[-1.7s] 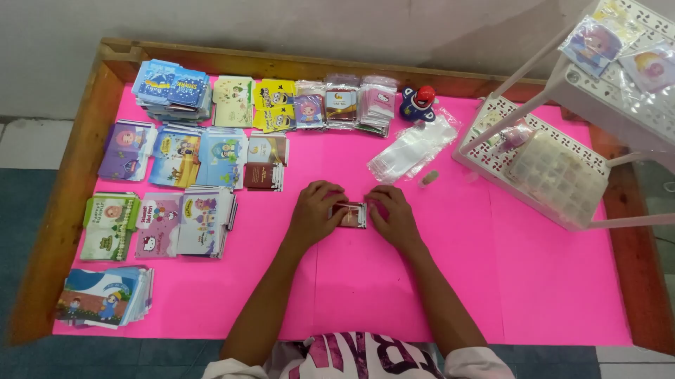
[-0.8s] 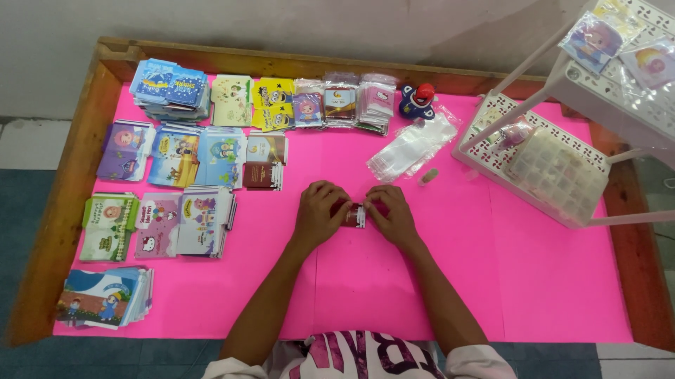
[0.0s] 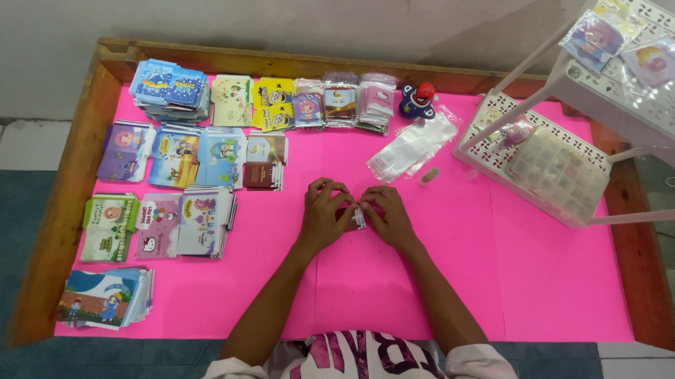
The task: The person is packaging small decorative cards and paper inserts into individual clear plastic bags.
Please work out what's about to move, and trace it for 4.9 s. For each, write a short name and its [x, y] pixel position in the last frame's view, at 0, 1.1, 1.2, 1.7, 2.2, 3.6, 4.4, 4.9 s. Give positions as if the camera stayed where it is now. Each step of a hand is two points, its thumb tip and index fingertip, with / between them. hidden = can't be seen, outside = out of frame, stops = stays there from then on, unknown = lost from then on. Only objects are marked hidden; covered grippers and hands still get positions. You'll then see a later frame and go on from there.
maroon and light blue paper envelope: [351, 216] [355, 203] [357, 198] [359, 207] [358, 211] [339, 192] [347, 193] [349, 216]
left hand: [354, 206]/[351, 205] [344, 192]/[334, 192] [340, 189]/[334, 180] [350, 196]/[350, 191] [354, 195]/[352, 194] [336, 187]/[329, 169] [349, 198]/[344, 182] [353, 199]/[351, 190]
right hand: [362, 205]/[360, 204] [373, 195]/[373, 195] [376, 191]/[373, 191] [365, 196]/[363, 187] [360, 202]/[359, 198] [365, 201]/[360, 182] [364, 196]/[363, 192] [357, 207]/[354, 204]

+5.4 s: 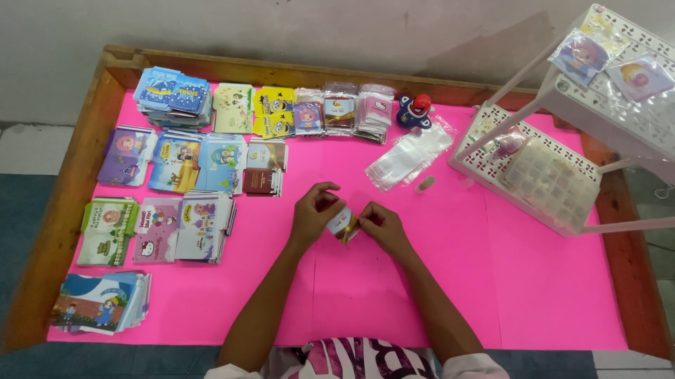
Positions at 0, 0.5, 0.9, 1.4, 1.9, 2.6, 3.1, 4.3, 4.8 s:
maroon and light blue paper envelope: [342, 222] [341, 211] [355, 230] [350, 231] [349, 219] [356, 225] [357, 228] [357, 221] [356, 222]
left hand: [343, 205]/[338, 189] [335, 197]/[332, 188] [356, 220]/[352, 209] [352, 211]/[348, 211] [342, 201]/[340, 202] [356, 203]/[353, 201] [347, 206]/[345, 206] [350, 202]/[350, 196] [349, 202]/[349, 197]
right hand: [360, 222]/[359, 224] [358, 214]/[359, 207] [360, 212]/[359, 207] [359, 215]/[358, 214] [368, 209]/[366, 209] [355, 211]/[355, 210] [370, 224]/[370, 225] [378, 181]/[383, 179] [379, 178]/[383, 176]

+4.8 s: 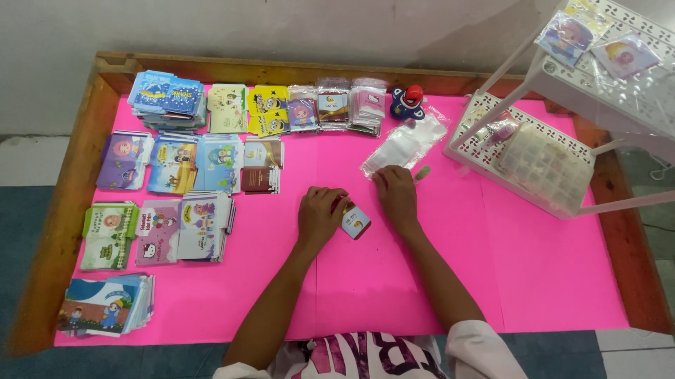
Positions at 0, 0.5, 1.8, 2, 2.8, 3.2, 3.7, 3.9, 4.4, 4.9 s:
maroon and light blue paper envelope: [353, 219] [354, 220] [354, 221] [355, 222] [354, 223] [351, 224] [349, 222] [351, 221] [357, 204] [350, 206]
small clear plastic bag: hidden hidden hidden [396, 156] [392, 161] [362, 183] [322, 175] [321, 171] [321, 176] [329, 179]
left hand: [346, 200]/[346, 195] [346, 201]/[346, 196] [346, 202]/[346, 197] [347, 202]/[346, 198] [347, 203]/[347, 198] [339, 196]/[343, 202] [320, 184]/[315, 173] [322, 183]/[313, 173] [325, 184]/[318, 175] [334, 189]/[325, 178]
right hand: [374, 175]/[378, 173] [383, 172]/[383, 170] [384, 171]/[385, 173] [381, 175]/[383, 174] [383, 183]/[385, 179] [355, 200]/[356, 200] [351, 218]/[365, 198] [348, 232]/[361, 209] [365, 207]/[372, 195] [359, 209]/[365, 201]

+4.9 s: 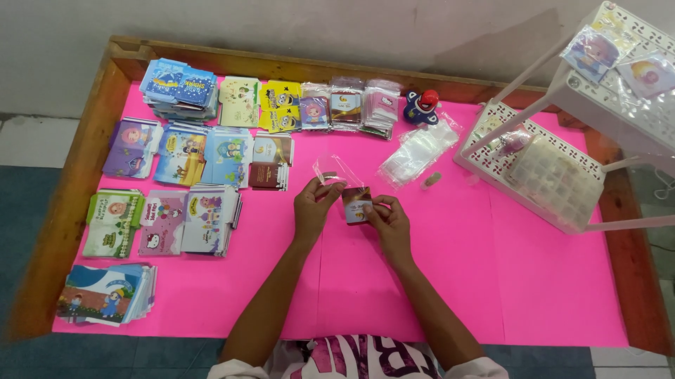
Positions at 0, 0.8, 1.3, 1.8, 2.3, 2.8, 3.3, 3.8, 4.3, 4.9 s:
maroon and light blue paper envelope: [358, 204] [354, 198] [356, 199] [365, 192] [364, 186] [363, 192] [361, 184] [365, 185] [360, 157] [346, 102]
small clear plastic bag: [337, 176] [350, 195] [356, 198] [367, 196] [366, 191] [365, 196] [362, 182] [366, 181] [360, 154] [345, 98]
left hand: [342, 187]/[334, 174] [347, 194]/[340, 179] [357, 208]/[350, 192] [356, 205]/[353, 199] [358, 208]/[352, 195] [354, 201]/[346, 186] [343, 200]/[340, 194] [350, 203]/[348, 200] [344, 190]/[341, 187] [350, 195]/[347, 191]
right hand: [367, 208]/[373, 201] [366, 213]/[368, 206] [363, 212]/[366, 203] [368, 207]/[369, 204] [370, 210]/[373, 204] [381, 207]/[381, 204] [388, 198]/[388, 191] [374, 206]/[374, 203] [369, 176]/[376, 169] [351, 115]/[354, 109]

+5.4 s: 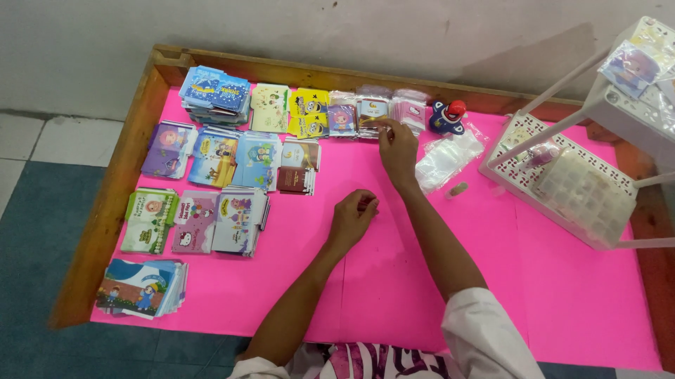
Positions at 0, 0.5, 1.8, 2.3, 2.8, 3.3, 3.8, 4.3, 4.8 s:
unfolded paper envelope with white back: [297, 167] [296, 166] [355, 196] [376, 204] stops
small glue stick: [458, 189] [458, 189] [458, 189] [458, 189] [458, 189] [419, 215] [406, 222] [401, 223] [405, 198]
left hand: [375, 204]/[374, 200] [315, 184]/[301, 174] [353, 188]/[366, 172] [394, 238]/[391, 213] [384, 231]/[386, 219] [368, 224]/[378, 214] stops
right hand: [381, 131]/[378, 125] [364, 213]/[364, 196] [381, 213]/[395, 186] [393, 220]/[399, 211] [451, 202]/[482, 193] [405, 219]/[417, 210] [397, 228]/[405, 218] [392, 228]/[399, 218] [397, 202]/[404, 194]

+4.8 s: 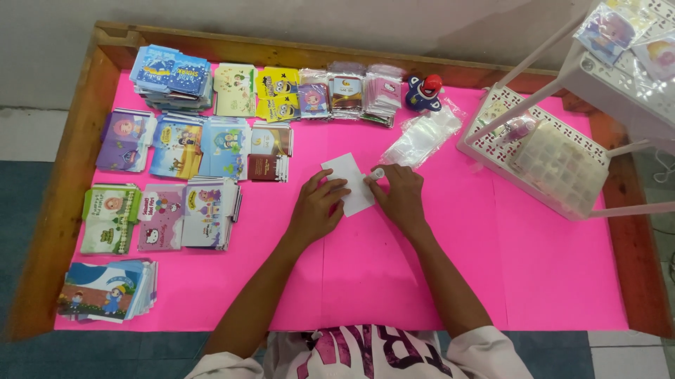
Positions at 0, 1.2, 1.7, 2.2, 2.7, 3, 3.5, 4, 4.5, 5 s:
small glue stick: [376, 175] [364, 201] [360, 204] [376, 175] [381, 181] [365, 207] [398, 201] [434, 173] [427, 178] [424, 179]
left hand: [339, 203]/[349, 192] [339, 203]/[349, 192] [339, 202]/[349, 191] [337, 203]/[349, 194] [335, 203]/[350, 195] [336, 203]/[350, 195] [343, 203]/[353, 195] [354, 207]/[354, 202] [353, 203]/[352, 205] [351, 201]/[353, 204]
right hand: [368, 179]/[374, 170] [357, 208]/[362, 197] [353, 211]/[357, 200] [369, 181]/[372, 171] [373, 187]/[377, 177] [357, 213]/[360, 201] [393, 207]/[395, 194] [420, 173]/[436, 165] [414, 182]/[438, 159] [410, 200]/[421, 185]

